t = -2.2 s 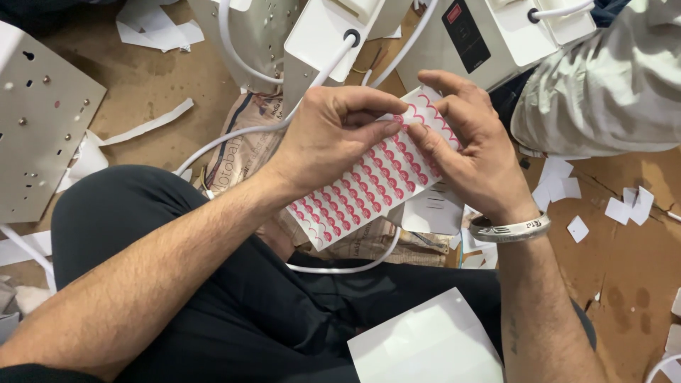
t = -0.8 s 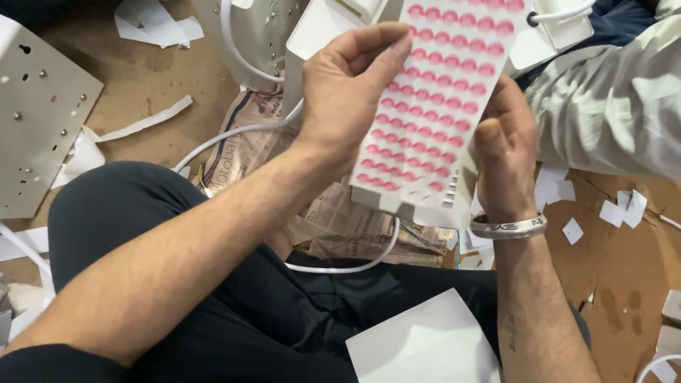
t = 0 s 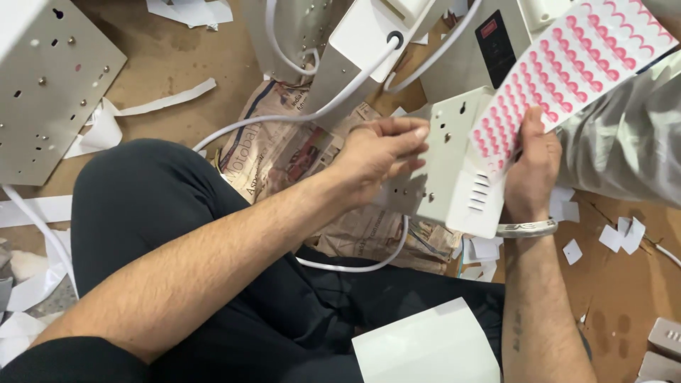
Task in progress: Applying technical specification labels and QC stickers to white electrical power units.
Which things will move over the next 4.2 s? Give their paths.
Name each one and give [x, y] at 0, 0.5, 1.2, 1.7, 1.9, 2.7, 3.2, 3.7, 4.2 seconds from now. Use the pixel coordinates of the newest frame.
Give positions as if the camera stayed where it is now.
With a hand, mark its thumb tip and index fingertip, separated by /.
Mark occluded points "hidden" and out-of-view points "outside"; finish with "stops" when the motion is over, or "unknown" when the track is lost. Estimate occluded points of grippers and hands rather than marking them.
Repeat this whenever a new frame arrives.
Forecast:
sheet of pink QC stickers: [569, 69] [566, 79] [556, 82] [559, 82] [560, 83] [623, 140] [522, 243] stops
white sheet of specification labels: [428, 347] [428, 347] [428, 347] [428, 347] [428, 347] [428, 347] [428, 347] [446, 372] [477, 157]
white power unit with cord: [452, 162] [455, 160] [452, 160] [450, 160] [451, 161] [476, 183] [483, 178] [484, 179] hidden
small round pink QC sticker: [441, 125] [431, 159] [430, 160] [430, 159] [431, 160] hidden hidden hidden hidden
left hand: [422, 131]/[426, 129] [425, 160]/[425, 140] [426, 161]/[417, 144] [425, 158]/[413, 153] [426, 161]/[413, 151] [455, 179]/[465, 107] [458, 176]/[469, 90] [463, 170]/[482, 101] [467, 108]/[469, 107]
right hand: [538, 110]/[510, 109] [539, 111]/[510, 114] [537, 113]/[511, 114] [539, 111]/[513, 108] [539, 112]/[511, 114] [556, 161]/[549, 153] [494, 220]/[507, 194] [480, 362]/[455, 324] [595, 92]/[620, 75]

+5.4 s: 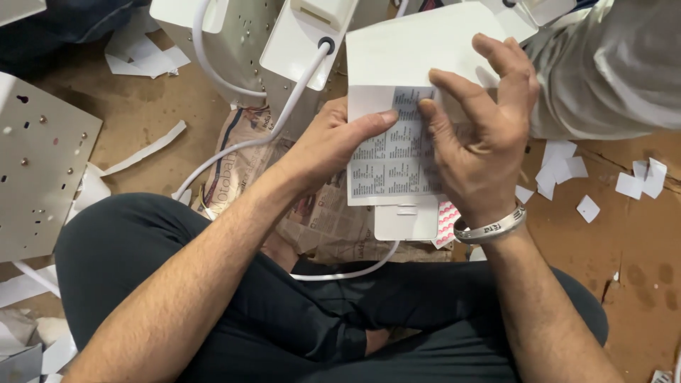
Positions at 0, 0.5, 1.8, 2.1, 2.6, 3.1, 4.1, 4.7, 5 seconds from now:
white sheet of specification labels: [415, 106] [415, 111] [419, 107] [409, 94] [448, 179] [336, 246] stops
white power unit with cord: [406, 218] [406, 218] [406, 218] [406, 218] [405, 187] [403, 164] [400, 175] stops
silver specification label: [412, 103] [410, 105] [550, 51] [528, 61] [476, 67] [430, 72] [411, 91] [408, 106] [417, 109]
left hand: [390, 118]/[399, 120] [385, 115]/[398, 119] [344, 76]/[379, 87] [306, 56]/[360, 57] [315, 96]/[343, 99] [351, 216]/[330, 194] [384, 94]/[392, 98] [386, 105]/[383, 114] [400, 112]/[391, 107]
right hand: [420, 106]/[434, 81] [419, 109]/[441, 92] [573, 69]/[568, 73] [535, 78]/[558, 73] [432, 119]/[443, 104] [422, 99]/[435, 76] [435, 112]/[451, 76] [453, 105]/[454, 80] [432, 125]/[424, 130]

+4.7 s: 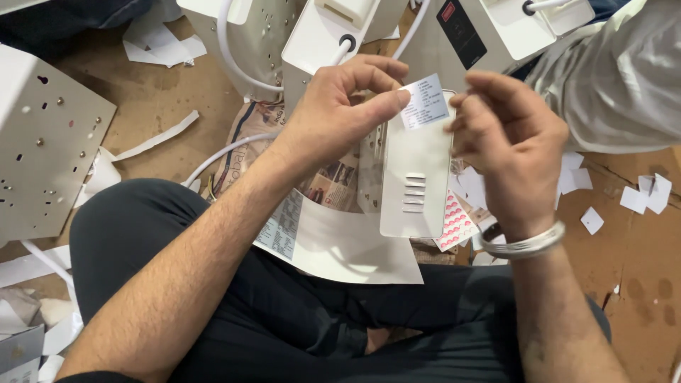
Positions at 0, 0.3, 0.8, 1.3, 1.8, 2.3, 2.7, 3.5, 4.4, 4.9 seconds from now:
white power unit with cord: [413, 170] [413, 170] [436, 197] [457, 230] [461, 229] [460, 230] [459, 230] [457, 232] [455, 234] [452, 229]
silver specification label: [424, 102] [433, 106] [454, 179] [445, 224] [450, 216] [450, 216] [448, 215] [455, 216] [453, 219] [457, 212]
left hand: [403, 101]/[398, 109] [416, 108]/[406, 103] [414, 156]/[437, 117] [436, 201]/[466, 162] [437, 193]/[468, 161] [436, 194]/[468, 163] [440, 194]/[465, 165] [451, 201]/[460, 166] [454, 205]/[460, 170] [453, 196]/[458, 161]
right hand: [470, 102]/[472, 77] [446, 122]/[437, 127] [465, 191]/[449, 196] [454, 239]/[438, 238] [461, 229]/[443, 231] [460, 228]/[442, 231] [458, 227]/[442, 232] [458, 228]/[443, 232] [470, 244]/[445, 241] [475, 237]/[477, 230]

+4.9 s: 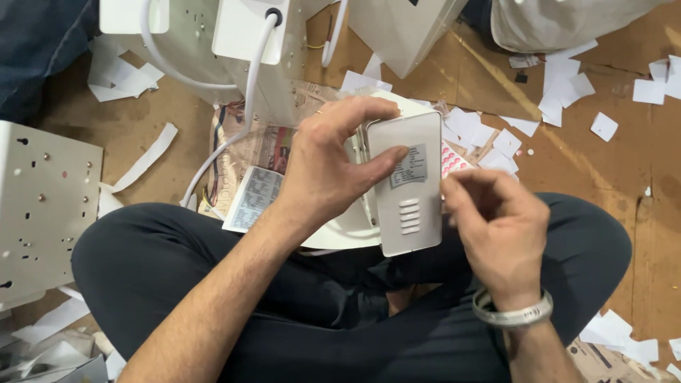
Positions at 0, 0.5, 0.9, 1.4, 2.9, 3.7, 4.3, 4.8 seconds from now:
white power unit with cord: [405, 185] [401, 184] [404, 183] [403, 178] [415, 149] [393, 150] [395, 149] [394, 155]
silver specification label: [409, 166] [403, 165] [406, 162] [404, 155] [433, 124] [389, 137] [393, 139] [394, 143]
left hand: [401, 151]/[393, 113] [397, 157]/[389, 110] [393, 183]/[396, 109] [391, 140]/[391, 101] [406, 149]/[374, 77] [410, 146]/[371, 91] [411, 151]/[373, 88] [393, 113]/[377, 95]
right hand: [442, 186]/[446, 178] [412, 158]/[430, 105] [412, 180]/[434, 106] [420, 138]/[429, 100] [390, 175]/[463, 96] [358, 199]/[429, 115] stops

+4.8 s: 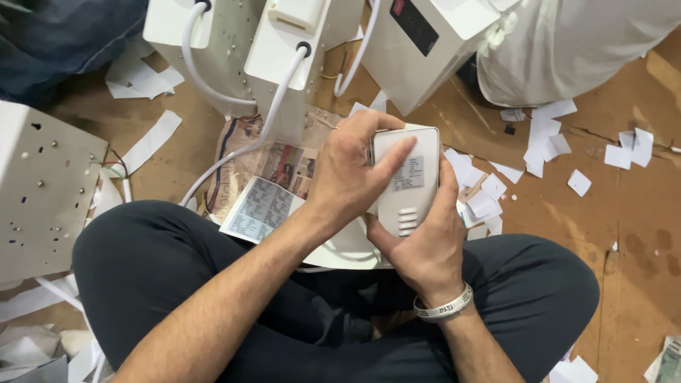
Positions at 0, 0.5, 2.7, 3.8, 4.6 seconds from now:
white power unit with cord: [406, 183] [442, 176] [241, 244] outside [39, 208]
small round pink QC sticker: hidden [436, 181] [287, 266] hidden hidden
silver specification label: [409, 172] [503, 169] hidden outside hidden
left hand: [411, 146]/[398, 128] [352, 144]/[347, 140] [212, 376]/[174, 351] outside [48, 246]/outside
right hand: [368, 219]/[443, 153] [466, 197]/[493, 173] [372, 305]/[336, 244] [194, 339]/[199, 266] [267, 336]/[275, 322]

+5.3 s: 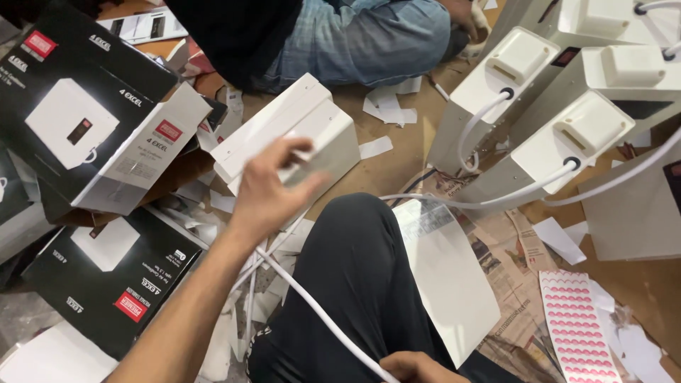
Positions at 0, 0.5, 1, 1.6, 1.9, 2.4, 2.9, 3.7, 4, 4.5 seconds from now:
white sheet of specification labels: [447, 274] [447, 274] [447, 274] [447, 274] [473, 287] outside outside stops
white power unit with cord: [553, 154] [553, 154] [553, 154] [570, 158] [570, 155] [546, 159] [520, 179] [506, 254] [533, 251] [551, 273]
left hand: [328, 184]/[314, 149] [186, 375]/[192, 356] [480, 249]/[484, 215] [580, 184]/[562, 138] [578, 182]/[559, 137] [548, 194]/[529, 146] [515, 226]/[494, 169] [498, 222]/[466, 224] [491, 161]/[521, 182] [532, 184]/[548, 200]

